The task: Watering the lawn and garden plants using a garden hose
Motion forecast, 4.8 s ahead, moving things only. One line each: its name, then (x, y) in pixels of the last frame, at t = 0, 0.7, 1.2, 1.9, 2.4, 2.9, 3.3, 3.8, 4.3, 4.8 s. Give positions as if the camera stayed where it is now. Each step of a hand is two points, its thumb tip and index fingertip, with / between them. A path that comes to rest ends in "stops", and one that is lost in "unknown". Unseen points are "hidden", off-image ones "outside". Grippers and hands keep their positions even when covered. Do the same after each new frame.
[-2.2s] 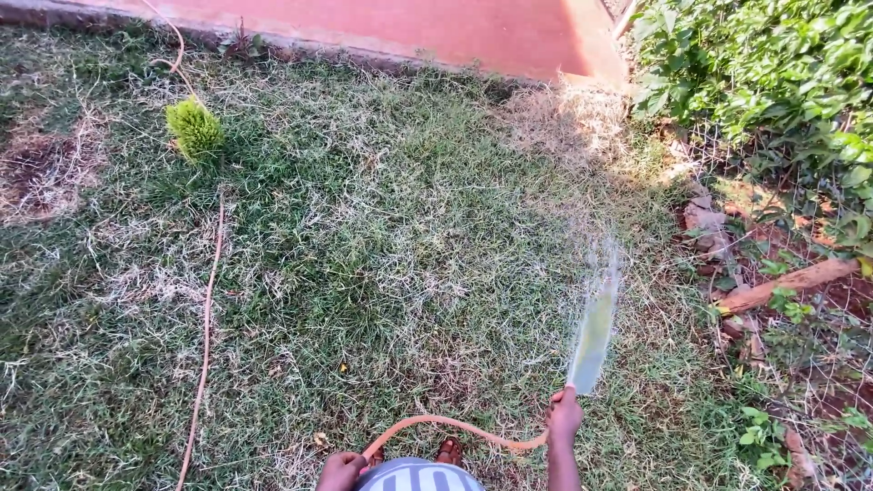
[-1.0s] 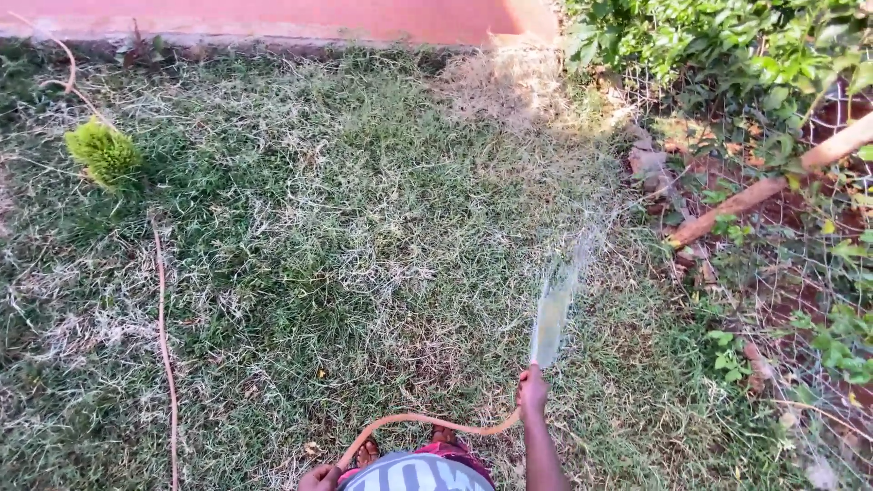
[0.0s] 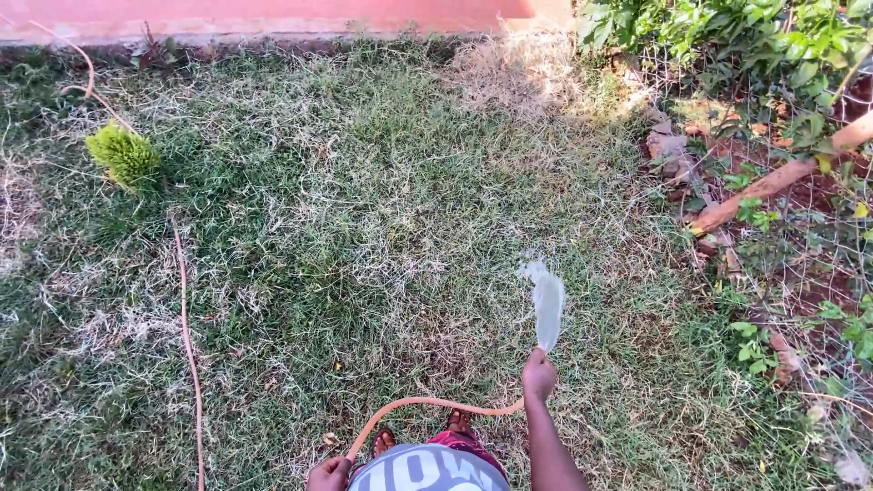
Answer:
orange garden hose: (434, 401) (433, 412) (437, 410) (440, 408) (420, 384) (413, 394) (418, 406) (423, 404) (436, 393) (436, 401)
left hand: (348, 462)/(358, 462) (355, 457)/(358, 459) (359, 453)/(361, 462) (350, 439)/(354, 447) (348, 431)/(354, 439) (350, 425)/(349, 449) (353, 423)/(354, 445) (351, 417)/(348, 442) (351, 417)/(355, 439) (355, 420)/(361, 437)
right hand: (539, 350)/(526, 365) (534, 372)/(521, 386) (538, 371)/(525, 384) (542, 368)/(530, 383) (497, 325)/(488, 344) (491, 358)/(484, 376) (503, 378)/(495, 396) (518, 383)/(507, 396) (534, 367)/(519, 378) (525, 367)/(513, 383)

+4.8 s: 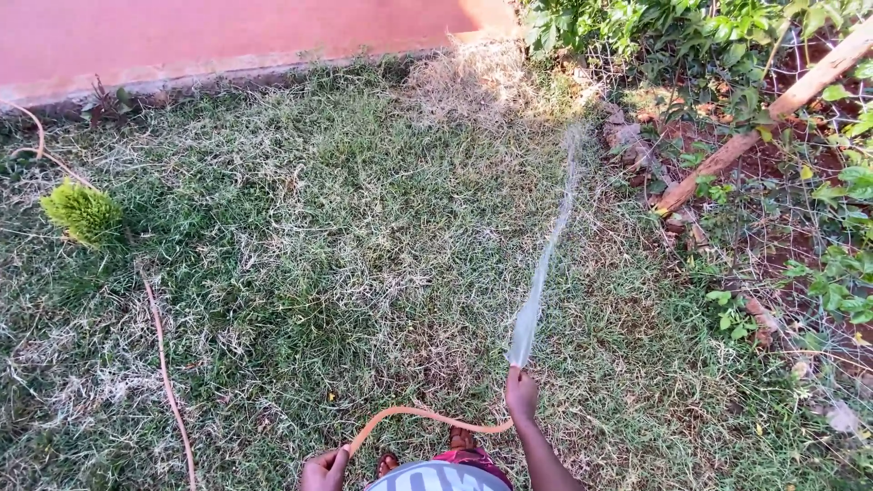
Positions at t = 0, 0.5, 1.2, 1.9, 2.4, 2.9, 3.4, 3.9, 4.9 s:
orange garden hose: (428, 415) (431, 419) (434, 417) (435, 420) (429, 437) (431, 445) (432, 442) (429, 436) (420, 442)
left hand: (349, 447)/(357, 464) (354, 447)/(361, 467) (356, 451)/(364, 468) (355, 452)/(364, 467) (351, 454)/(358, 473) (348, 455)/(356, 471) (354, 455)/(360, 472) (356, 454)/(364, 471) (355, 465)/outside
right hand: (512, 367)/(503, 385) (516, 375)/(507, 391) (520, 370)/(509, 386) (521, 372)/(513, 388) (518, 388)/(509, 405) (532, 402)/(522, 419) (515, 392)/(506, 412) (505, 376)/(500, 396) (478, 378)/(479, 398)

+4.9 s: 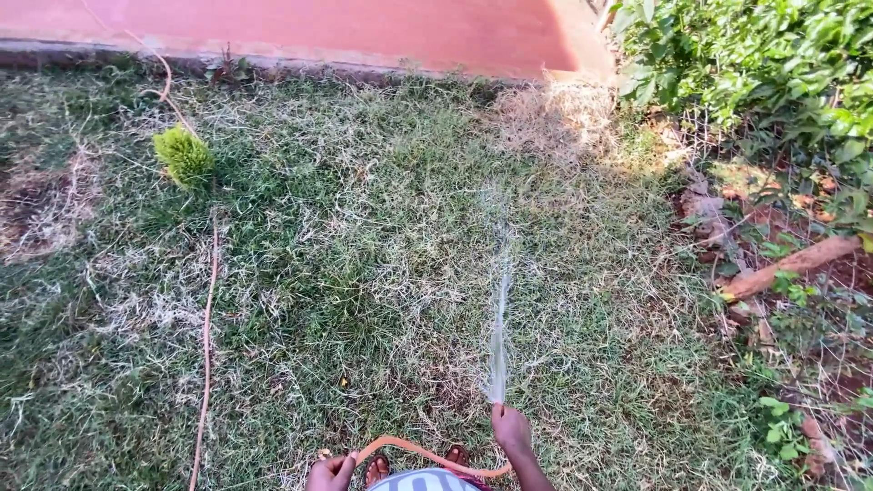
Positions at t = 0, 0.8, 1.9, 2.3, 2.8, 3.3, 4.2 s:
orange garden hose: (423, 451) (403, 446) (393, 452) (391, 451) (389, 449) (387, 444) (384, 438)
left hand: (357, 452)/(342, 480) (348, 457)/(346, 483) (337, 469)/outside (335, 470)/(341, 488) (333, 478)/outside stops
right hand: (496, 407)/(491, 428) (471, 400)/(468, 421) (447, 404)/(449, 424) (435, 407)/(439, 425) (426, 397)/(431, 413) (431, 381)/(436, 401) (416, 383)/(419, 400)

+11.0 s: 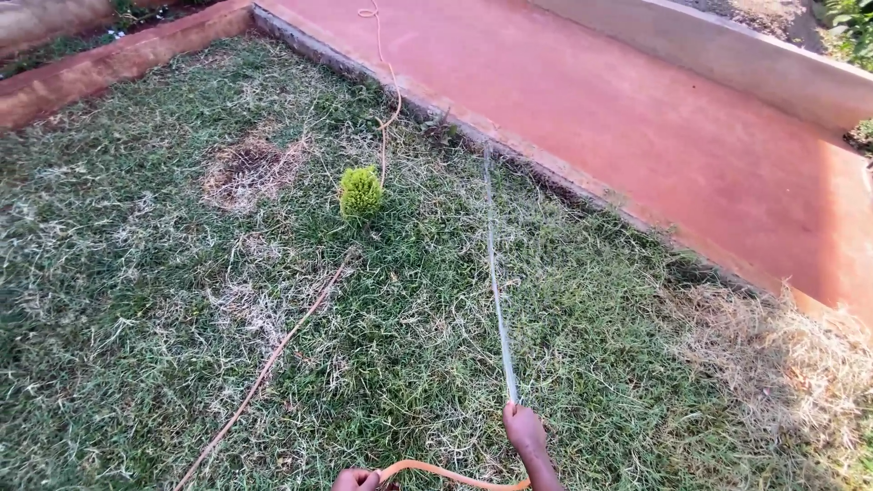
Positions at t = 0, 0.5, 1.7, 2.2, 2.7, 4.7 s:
orange garden hose: (439, 471) (434, 474) (430, 480) (432, 481) (434, 481) outside
right hand: (506, 406)/(503, 426) (500, 405)/(497, 425) (502, 418)/(499, 438) (506, 420)/(502, 441) (525, 424)/(519, 444) (555, 479)/outside

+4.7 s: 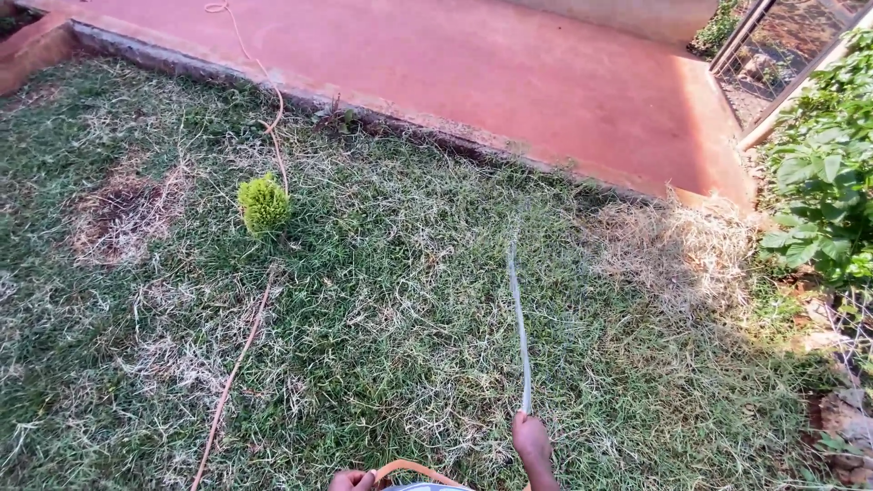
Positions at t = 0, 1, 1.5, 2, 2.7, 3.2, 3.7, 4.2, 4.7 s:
orange garden hose: (428, 472) (402, 477) (417, 479) (409, 479) (412, 468) (412, 468) (413, 468) (412, 470) (408, 457)
left hand: (377, 468)/outside (367, 474)/outside (363, 484)/outside outside stops
right hand: (518, 414)/(511, 436) (506, 425)/(501, 447) (480, 408)/(480, 430) (473, 403)/(475, 424) (462, 396)/(462, 414) (464, 396)/(463, 415) (462, 395)/(462, 414) (451, 396)/(454, 413) (453, 383)/(453, 400)

